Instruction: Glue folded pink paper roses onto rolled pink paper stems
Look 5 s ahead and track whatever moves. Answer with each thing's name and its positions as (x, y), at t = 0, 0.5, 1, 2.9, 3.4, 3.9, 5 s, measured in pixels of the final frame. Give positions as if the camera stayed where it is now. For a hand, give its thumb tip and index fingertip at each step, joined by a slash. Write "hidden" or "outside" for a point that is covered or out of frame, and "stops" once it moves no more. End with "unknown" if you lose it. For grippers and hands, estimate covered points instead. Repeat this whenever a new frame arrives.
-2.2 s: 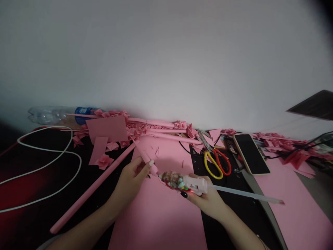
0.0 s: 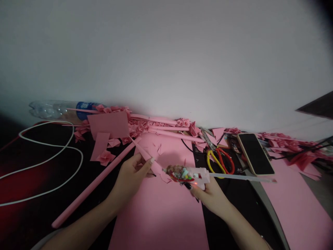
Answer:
hot glue gun: (187, 175) (188, 176) (189, 177) (176, 161) stops
folded pink paper rose: (106, 158) (106, 158) (106, 158) (90, 159) (181, 154) (174, 170) (169, 174)
right hand: (188, 183)/(181, 177) (188, 184)/(181, 182) (189, 181)/(191, 187) (98, 154)/(91, 161) (192, 157)/(189, 157) (184, 175)/(179, 175) (180, 178)/(174, 178)

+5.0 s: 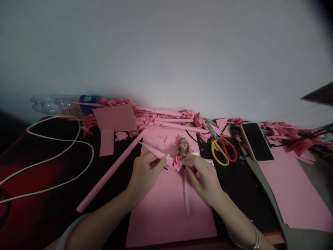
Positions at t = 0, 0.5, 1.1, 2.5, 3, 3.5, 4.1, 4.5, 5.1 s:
hot glue gun: (185, 150) (185, 150) (185, 150) (185, 150) (185, 150) (185, 150) (185, 153) (190, 150) (219, 148)
tapered pink paper stem: (157, 153) (158, 151) (158, 151) (159, 149) (159, 149) (159, 149) (154, 146) (150, 147) (164, 163)
folded pink paper rose: (177, 163) (177, 164) (176, 166) (175, 166) (174, 168) (174, 167) (174, 159) (174, 153) (179, 139)
left hand: (168, 156)/(166, 164) (170, 155)/(168, 162) (170, 156)/(167, 162) (170, 154)/(168, 160) (171, 154)/(167, 160) (170, 154)/(167, 160) (162, 148)/(163, 148) (162, 149)/(160, 147) (175, 176)/(182, 157)
right hand: (189, 166)/(183, 167) (185, 168)/(181, 168) (184, 169)/(181, 170) (184, 169)/(179, 169) (183, 170)/(178, 171) (183, 170)/(177, 171) (200, 162)/(193, 148) (198, 161)/(194, 148) (210, 154)/(208, 153)

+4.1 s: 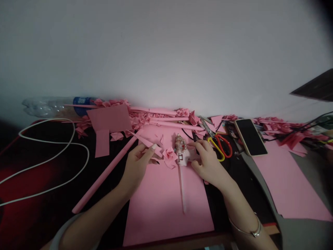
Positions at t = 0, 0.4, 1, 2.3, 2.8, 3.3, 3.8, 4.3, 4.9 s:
hot glue gun: (181, 151) (185, 148) (212, 144) (196, 153) (197, 148) (198, 146) (196, 149) (195, 150) (196, 146)
tapered pink paper stem: (150, 144) (146, 145) (159, 160) (163, 158) (161, 155) stops
folded pink paper rose: (170, 157) (170, 151) (174, 136) (169, 138) (166, 134) (165, 133) (169, 137) stops
left hand: (157, 146)/(159, 147) (157, 147)/(156, 145) (170, 173)/(177, 154) (171, 158)/(170, 162) (170, 156)/(167, 159) (169, 155)/(165, 158) (169, 158)/(169, 161) (169, 159)/(169, 161) (170, 157)/(168, 159)
right hand: (196, 159)/(189, 146) (194, 158)/(190, 145) (205, 150)/(204, 149) (191, 157)/(191, 161) (191, 156)/(190, 149) (192, 156)/(188, 154) (191, 156)/(190, 161) (190, 158)/(193, 166) (191, 156)/(190, 160)

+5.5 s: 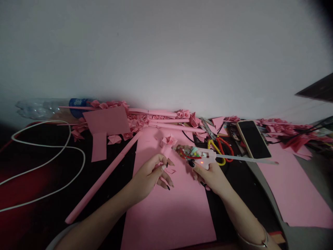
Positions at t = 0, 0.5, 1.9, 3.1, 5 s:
hot glue gun: (196, 153) (194, 153) (195, 153) (207, 147) (212, 143)
tapered pink paper stem: (161, 163) (161, 162) (160, 162) (153, 160) (147, 165)
folded pink paper rose: (168, 141) (166, 140) (166, 141) (162, 143) (154, 143)
left hand: (170, 164)/(169, 166) (168, 163)/(167, 164) (167, 162)/(168, 164) (154, 161)/(156, 159) (221, 165)/(216, 157)
right hand: (190, 162)/(195, 174) (189, 164)/(194, 173) (190, 164)/(191, 168) (209, 162)/(205, 158) (214, 124)/(220, 120)

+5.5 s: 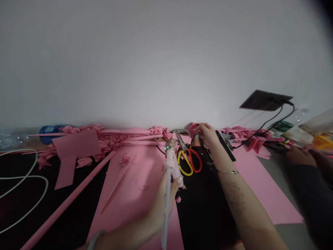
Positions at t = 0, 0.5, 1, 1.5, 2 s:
hot glue gun: (172, 160) (167, 163) (163, 164) (165, 167) (180, 172)
pink paper scrap: (193, 129) (180, 147) (179, 148) (169, 158) (157, 170)
left hand: (181, 177)/(176, 164) (177, 180)/(177, 172) (176, 181)/(175, 171) (175, 186)/(175, 177) (191, 201)/(184, 187)
right hand: (198, 125)/(196, 126) (191, 138)/(188, 136) (182, 151)/(179, 149) (171, 164)/(168, 167) (187, 210)/(180, 178)

